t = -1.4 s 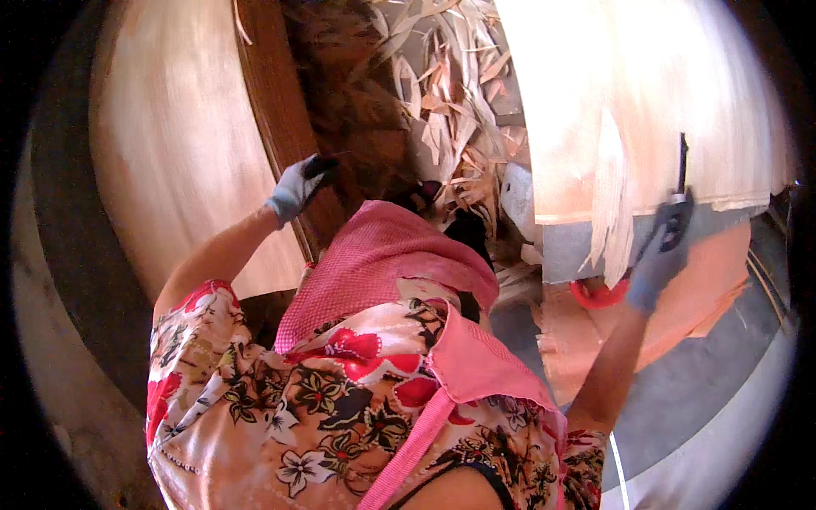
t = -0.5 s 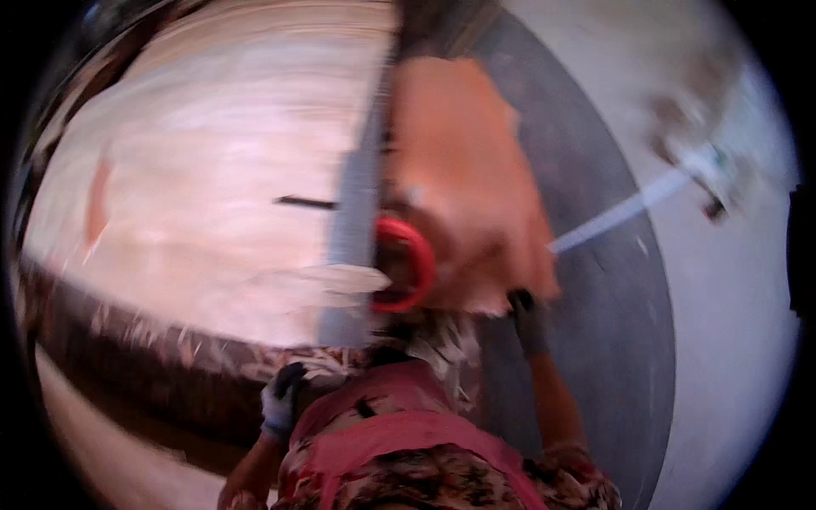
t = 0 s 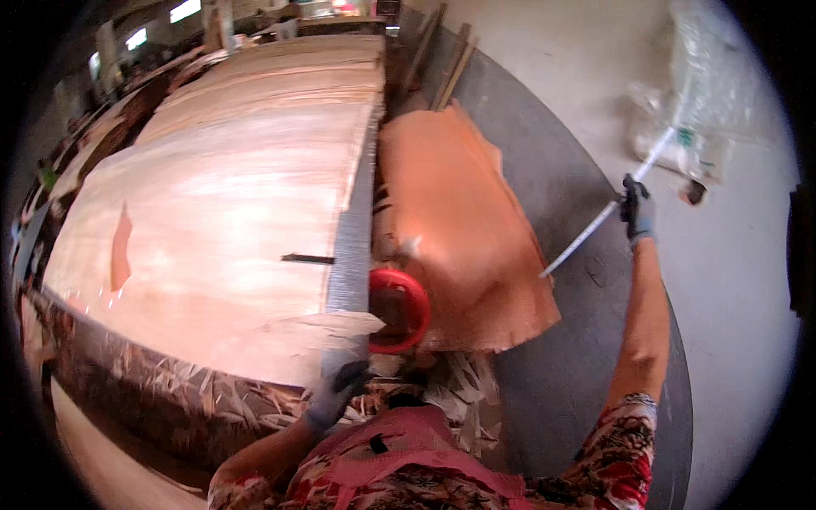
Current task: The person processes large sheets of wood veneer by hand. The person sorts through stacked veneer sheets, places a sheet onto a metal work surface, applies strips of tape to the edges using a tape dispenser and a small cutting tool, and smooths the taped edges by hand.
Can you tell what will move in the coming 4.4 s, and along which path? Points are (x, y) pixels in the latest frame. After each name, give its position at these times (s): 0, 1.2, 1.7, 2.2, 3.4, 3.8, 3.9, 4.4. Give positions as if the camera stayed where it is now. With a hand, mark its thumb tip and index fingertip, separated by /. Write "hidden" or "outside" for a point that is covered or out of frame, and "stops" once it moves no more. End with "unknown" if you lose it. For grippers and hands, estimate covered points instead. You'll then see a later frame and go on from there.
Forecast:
long white tape strip: (599, 219) (367, 358) (379, 349) (354, 349) (421, 298) (422, 291) (422, 288) (328, 285)
left hand: (360, 382)/(365, 365) (370, 392)/(377, 392) (374, 412)/(380, 396) (333, 340)/(356, 367) (385, 305)/(378, 303) (375, 299)/(371, 296) (378, 296)/(374, 293) (255, 261)/(248, 262)
right hand: (627, 178)/(623, 182) (441, 400)/(436, 386) (381, 345)/(374, 348) (384, 349)/(371, 340) (381, 336)/(390, 313) (383, 338)/(388, 315) (385, 336)/(390, 314) (395, 332)/(396, 313)

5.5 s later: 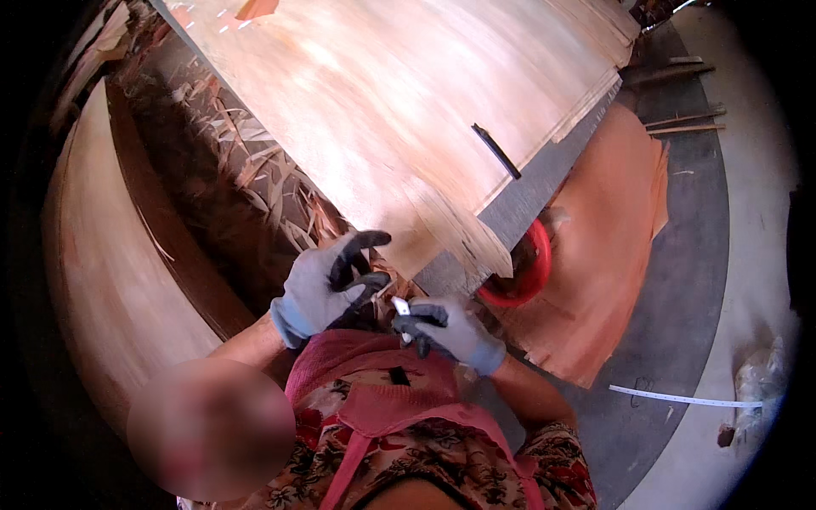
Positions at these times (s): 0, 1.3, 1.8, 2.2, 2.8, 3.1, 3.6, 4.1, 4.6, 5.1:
black utility knife: (496, 150) (496, 150) (496, 150) (496, 150) (496, 150) (496, 150) (496, 150) (500, 143) (563, 176) (503, 245)
long white tape strip: (386, 296) (426, 220) (456, 211) (432, 244) (417, 258) (429, 243) (444, 233) (460, 223) stops
short white tape piece: (402, 311) (380, 90) hidden hidden hidden hidden hidden (412, 160) stops
left hand: (384, 290)/(383, 253) (409, 234)/(419, 237) (456, 218)/(455, 227) (388, 280)/(384, 279) (394, 284)/(386, 274) (413, 314)/(415, 305) (293, 375)/(297, 373) (308, 373)/(323, 344) (314, 282)/(323, 269) (466, 216)/(490, 191)
right hand: (405, 330)/(396, 320) (388, 99)/(389, 80) (440, 164)/(455, 133) (444, 167)/(458, 141) (391, 206)/(404, 167) (411, 180)/(425, 151) (453, 162)/(488, 128) (505, 153)/(508, 148) (569, 193)/(555, 176) (492, 264)/(511, 249)

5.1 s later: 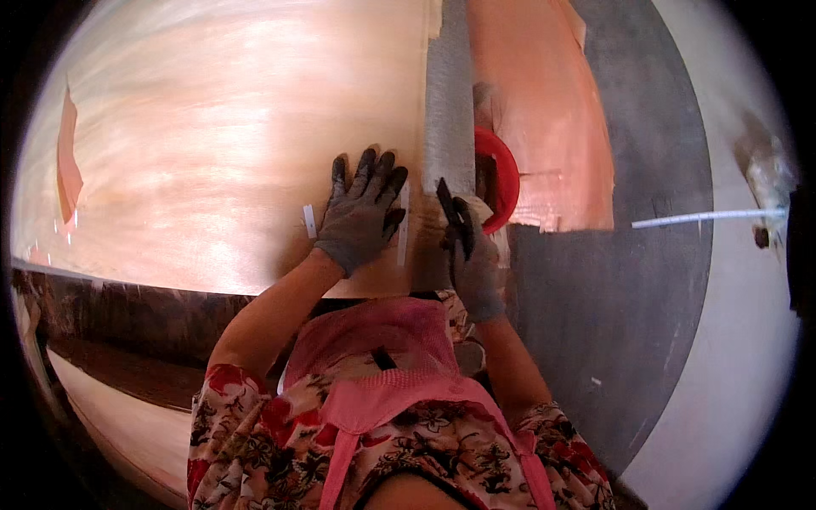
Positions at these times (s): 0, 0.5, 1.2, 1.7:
black utility knife: (450, 210) (410, 222) (455, 231) (437, 226)
right hand: (454, 238)/(460, 208) (416, 236)/(425, 204) (452, 245)/(447, 226) (438, 246)/(448, 215)

